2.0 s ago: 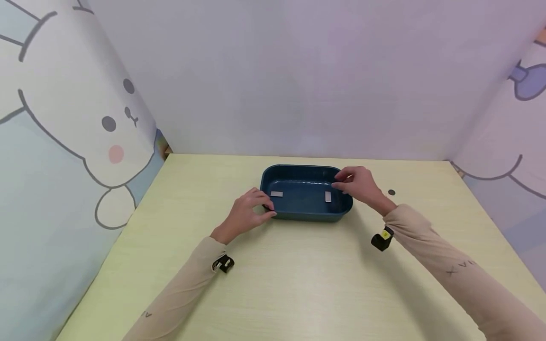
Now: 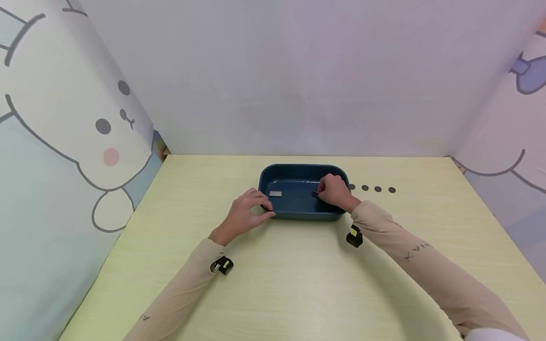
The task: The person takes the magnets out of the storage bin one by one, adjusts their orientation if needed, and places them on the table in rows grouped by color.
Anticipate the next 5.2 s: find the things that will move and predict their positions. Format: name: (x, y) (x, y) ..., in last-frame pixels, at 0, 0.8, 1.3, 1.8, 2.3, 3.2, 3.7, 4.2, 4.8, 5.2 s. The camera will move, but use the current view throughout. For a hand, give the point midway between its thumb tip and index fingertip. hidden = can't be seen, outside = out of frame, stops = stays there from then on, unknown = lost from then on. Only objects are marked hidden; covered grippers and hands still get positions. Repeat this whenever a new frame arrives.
silver rectangular magnet: (317, 194) (315, 195) (318, 187) (325, 185) (334, 187) (351, 194) (358, 196) (364, 199) (364, 203) (362, 205)
right hand: (321, 194) (317, 194) (324, 186) (332, 185) (341, 186) (360, 194) (368, 197) (375, 199) (374, 204) (371, 207)

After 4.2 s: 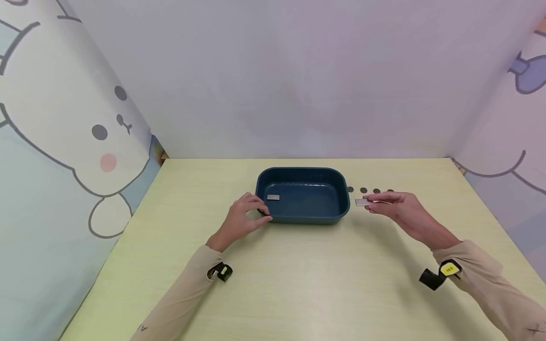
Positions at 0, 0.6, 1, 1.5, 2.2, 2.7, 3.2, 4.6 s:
silver rectangular magnet: (362, 202) (362, 206) (360, 208) (359, 209) (357, 213) stops
right hand: (373, 202) (372, 207) (370, 210) (367, 211) (364, 213) (364, 215) stops

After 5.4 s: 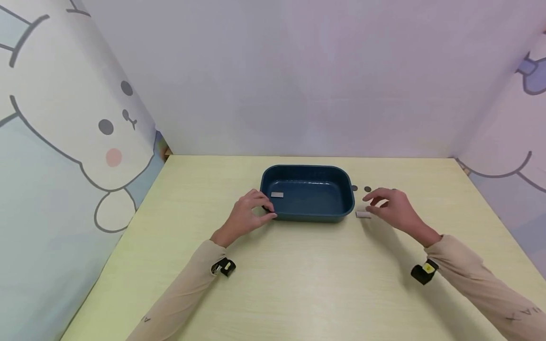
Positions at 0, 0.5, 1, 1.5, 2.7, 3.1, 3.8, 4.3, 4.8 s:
right hand: (370, 206) (365, 197) (360, 191) (352, 187) (325, 185) (318, 187) (303, 188) (295, 190) (287, 191)

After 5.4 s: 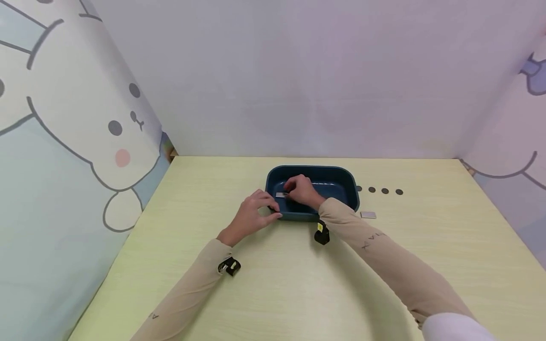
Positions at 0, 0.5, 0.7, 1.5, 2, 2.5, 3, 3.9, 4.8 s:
silver rectangular magnet: (282, 194) (279, 196) (279, 195) (279, 197) (280, 195) (281, 196) (286, 196) (292, 190) (309, 191)
right hand: (284, 192) (282, 195) (282, 195) (280, 196) (279, 194) (279, 197) (284, 195) (294, 190) (314, 190)

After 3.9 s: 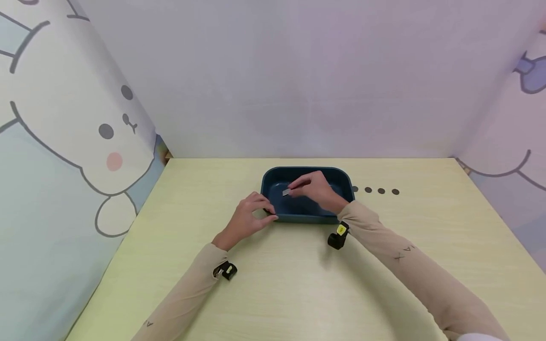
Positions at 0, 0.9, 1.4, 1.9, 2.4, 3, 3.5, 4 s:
silver rectangular magnet: (288, 191) (304, 192) (311, 193) (318, 192) (327, 192) (335, 193) (344, 195) (352, 197)
right hand: (290, 191) (310, 191) (316, 191) (324, 192) (333, 192) (342, 192) (351, 195) (360, 197)

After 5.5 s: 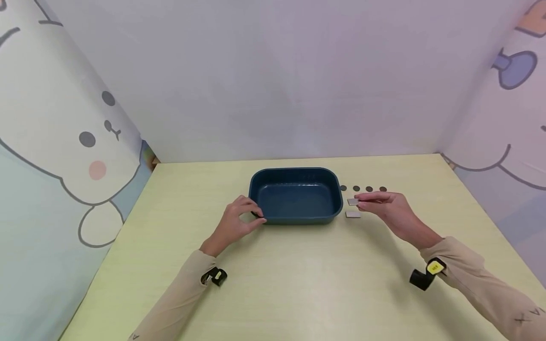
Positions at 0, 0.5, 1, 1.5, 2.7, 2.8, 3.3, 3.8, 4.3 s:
silver rectangular magnet: (353, 201) (362, 204) (367, 206) (372, 206) (381, 211) (382, 211) (381, 211) stops
right hand: (362, 202) (371, 205) (377, 207) (382, 207) (389, 210) (389, 210) (388, 212) (388, 214) (387, 219)

